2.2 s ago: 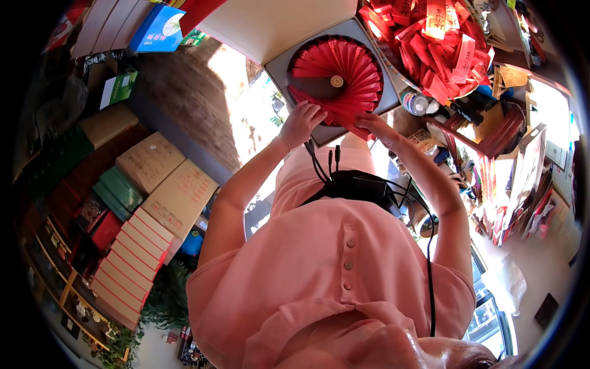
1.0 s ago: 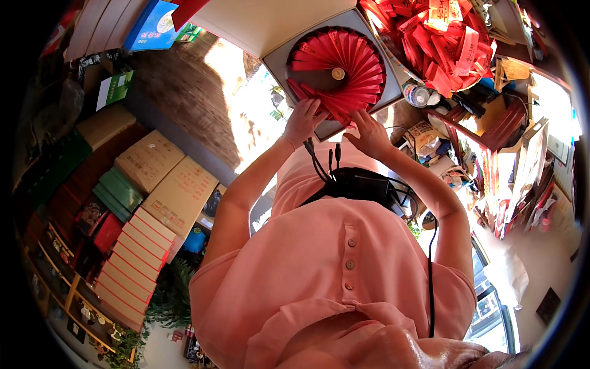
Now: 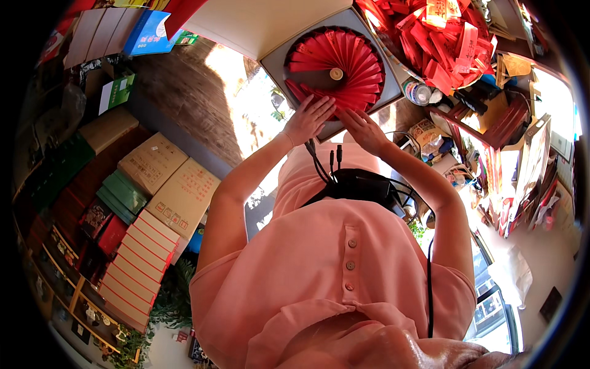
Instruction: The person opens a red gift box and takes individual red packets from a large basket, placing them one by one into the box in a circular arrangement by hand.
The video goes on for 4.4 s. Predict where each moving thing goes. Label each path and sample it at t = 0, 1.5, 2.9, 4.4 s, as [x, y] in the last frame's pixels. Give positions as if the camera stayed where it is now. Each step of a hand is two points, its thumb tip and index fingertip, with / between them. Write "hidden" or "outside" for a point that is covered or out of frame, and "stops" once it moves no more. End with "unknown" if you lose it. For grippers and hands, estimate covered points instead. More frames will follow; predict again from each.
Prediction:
left hand: [322, 125]/[335, 106] [292, 96]/[281, 80] [317, 99]/[308, 83] [329, 84]/[321, 82]
right hand: [354, 131]/[341, 116] [392, 98]/[397, 79] [390, 86]/[391, 71] [391, 87]/[392, 72]

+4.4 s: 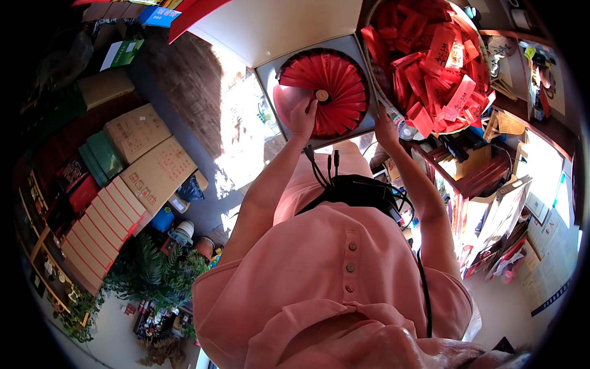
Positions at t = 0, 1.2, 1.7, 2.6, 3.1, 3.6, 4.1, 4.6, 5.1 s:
red packet: [420, 119] [420, 119] [420, 119] [420, 119] [415, 113] [391, 115] [357, 104] [370, 117] [366, 116]
left hand: [315, 102]/[309, 98] [321, 106]/[312, 93] [309, 106]/[305, 94] [295, 117]/[285, 96] [289, 115]/[281, 94] [317, 89]/[323, 83] [348, 101]/[348, 85] [333, 140]/[347, 133] [338, 138]/[346, 130]
right hand: [374, 118]/[380, 104] [336, 126]/[332, 102] [346, 118]/[346, 95] [414, 126]/[428, 112] [414, 120]/[424, 105] [383, 122]/[414, 103] [362, 126]/[368, 109] [370, 128]/[368, 124] [365, 129]/[366, 128]

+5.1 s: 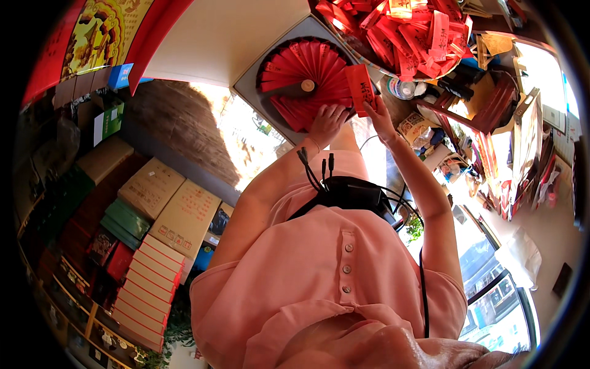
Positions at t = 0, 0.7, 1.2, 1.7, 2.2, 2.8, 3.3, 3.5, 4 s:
red packet: [360, 89] [354, 116] [329, 109] [332, 109] [328, 106] hidden hidden hidden hidden
left hand: [341, 121]/[346, 111] [330, 127]/[335, 113] [314, 123]/[318, 104] [327, 131]/[333, 110] [325, 133]/[326, 108] [323, 131]/[323, 105] [309, 129]/[303, 105] [308, 127]/[298, 106] [326, 129]/[326, 107]
right hand: [364, 103]/[364, 101] [373, 127]/[370, 116] [338, 115]/[336, 105] [345, 112]/[350, 114] [337, 133]/[335, 106] [335, 137]/[331, 107] [423, 70]/[437, 66] [430, 45]/[455, 45] [432, 43]/[450, 37]

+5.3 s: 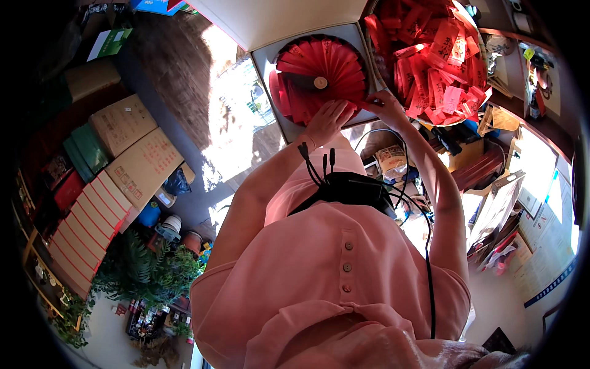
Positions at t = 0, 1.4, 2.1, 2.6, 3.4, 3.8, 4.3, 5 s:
red packet: [360, 104] [356, 107] [355, 106] [354, 107] [345, 102] [343, 101] stops
left hand: [340, 125]/[353, 109] [300, 124]/[266, 100] [296, 128]/[266, 102] stops
right hand: [363, 106]/[367, 101] [356, 126]/[355, 115] [352, 121]/[357, 117] [351, 119]/[354, 115] [360, 111]/[362, 104] [363, 113]/[360, 107] [364, 111]/[364, 109] [365, 109]/[369, 100]

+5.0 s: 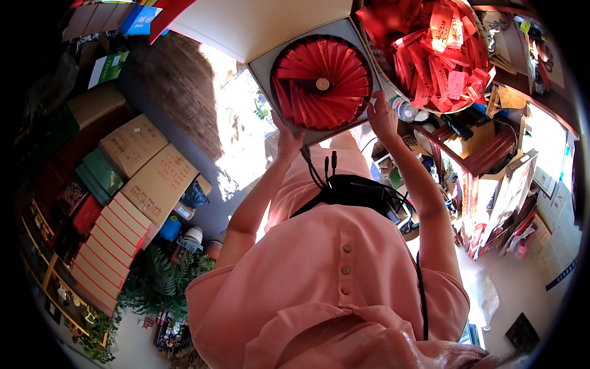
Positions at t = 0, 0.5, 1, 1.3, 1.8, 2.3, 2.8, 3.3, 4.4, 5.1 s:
red packet: hidden hidden hidden hidden hidden hidden [444, 80] [379, 85] [370, 81] [353, 84]
left hand: [302, 132]/[270, 110] [301, 132]/[271, 110] [290, 128]/[269, 109] [285, 124]/[273, 112] [284, 122]/[274, 112] [279, 125]/[265, 109] [340, 114]/[347, 93] [345, 111]/[347, 88] [330, 100]/[329, 93] [292, 103]/[262, 98]
right hand: [371, 104]/[373, 95] [374, 85]/[372, 76] [372, 89]/[368, 85] [371, 87]/[367, 84] [369, 95]/[364, 91] [428, 89]/[444, 76] [441, 93]/[447, 80] [402, 92]/[389, 74] [396, 82]/[389, 65] [377, 81]/[369, 73]

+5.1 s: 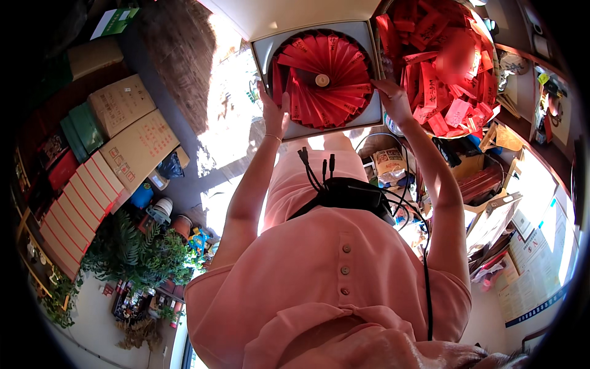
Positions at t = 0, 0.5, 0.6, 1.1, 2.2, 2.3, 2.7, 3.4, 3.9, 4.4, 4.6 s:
left hand: [287, 93]/[258, 81] [287, 94]/[259, 81] [287, 95]/[259, 82] [286, 96]/[259, 82] [336, 89]/[339, 89] [335, 90]/[340, 89] [293, 88]/[290, 74] [283, 71]/[276, 62] [285, 73]/[279, 62] [285, 72]/[281, 66] [283, 73]/[281, 69]
right hand: [379, 89]/[373, 80] [377, 91]/[370, 78] [376, 96]/[371, 76] [349, 112]/[351, 85] [375, 90]/[373, 88] [374, 89]/[372, 87] [375, 100]/[375, 94] [372, 87]/[384, 69] [370, 66]/[374, 46] [363, 34]/[369, 26] [370, 31]/[369, 24]

